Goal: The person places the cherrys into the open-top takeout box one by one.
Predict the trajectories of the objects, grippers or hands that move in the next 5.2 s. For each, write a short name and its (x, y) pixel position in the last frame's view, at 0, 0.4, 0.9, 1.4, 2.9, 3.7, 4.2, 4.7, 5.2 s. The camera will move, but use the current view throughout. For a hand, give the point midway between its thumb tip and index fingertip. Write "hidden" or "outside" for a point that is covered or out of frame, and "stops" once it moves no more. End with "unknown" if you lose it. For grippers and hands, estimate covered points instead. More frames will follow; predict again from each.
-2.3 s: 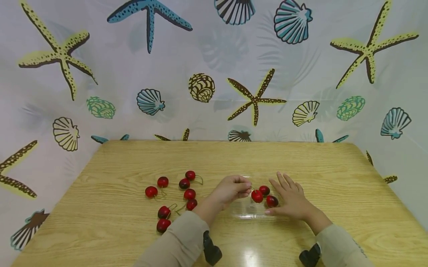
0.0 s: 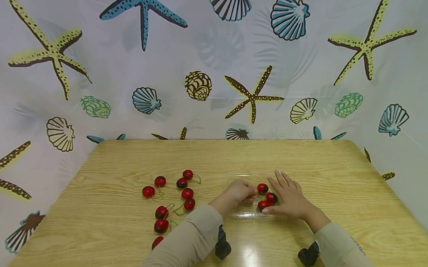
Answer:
left hand: (242, 185) (242, 184) (239, 182) (230, 178) (178, 175) (169, 179) (170, 182) (170, 190) (168, 196)

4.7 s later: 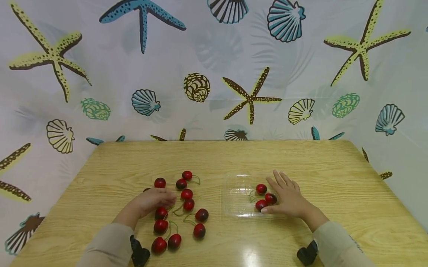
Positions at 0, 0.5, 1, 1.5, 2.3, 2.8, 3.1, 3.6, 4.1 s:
pair of red cherries joined by stems: (161, 220) (160, 223) (160, 226) (157, 229) (160, 217) (165, 210) (169, 207) (181, 204) (197, 200)
left hand: (169, 190) (167, 196) (165, 201) (160, 202) (155, 193) (156, 186) (160, 184) (169, 181) (182, 178)

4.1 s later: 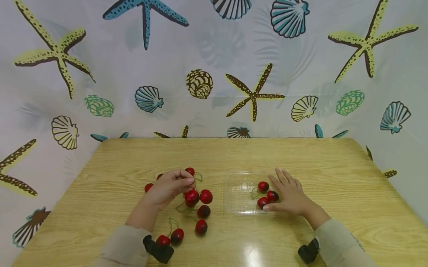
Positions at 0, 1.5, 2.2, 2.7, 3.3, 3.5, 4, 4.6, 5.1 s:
pair of red cherries joined by stems: (199, 197) (236, 194) (244, 196) (248, 198) (252, 202) (254, 203) (259, 205) stops
left hand: (184, 175) (217, 171) (227, 174) (233, 176) (239, 180) (241, 183) (240, 184) (238, 182) (234, 177)

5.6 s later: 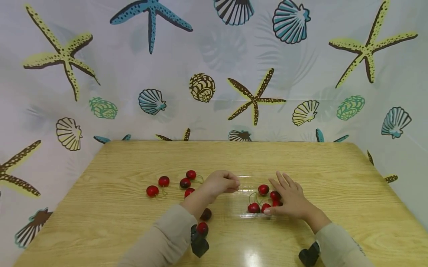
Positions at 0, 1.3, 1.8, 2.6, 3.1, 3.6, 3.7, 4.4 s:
left hand: (225, 177) (186, 182) (171, 187) (166, 199) (167, 205) (169, 209) stops

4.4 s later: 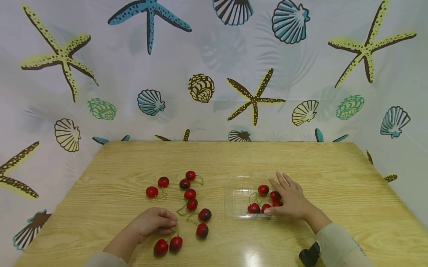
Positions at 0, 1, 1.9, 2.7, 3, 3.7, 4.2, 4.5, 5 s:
pair of red cherries joined by stems: (169, 245) (190, 229) (221, 209) (237, 203) (241, 201) (251, 195) (256, 194) (257, 194) (257, 199)
left hand: (170, 212) (183, 198) (206, 181) (220, 176) (223, 175) (232, 170) (236, 170) (239, 171) (243, 175)

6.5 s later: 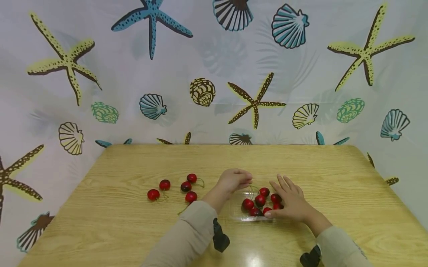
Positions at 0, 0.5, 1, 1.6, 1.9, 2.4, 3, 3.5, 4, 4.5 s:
left hand: (236, 171) (226, 172) (214, 173) (198, 177) (187, 180) (172, 187) (160, 193) (159, 192) (156, 190) (153, 187)

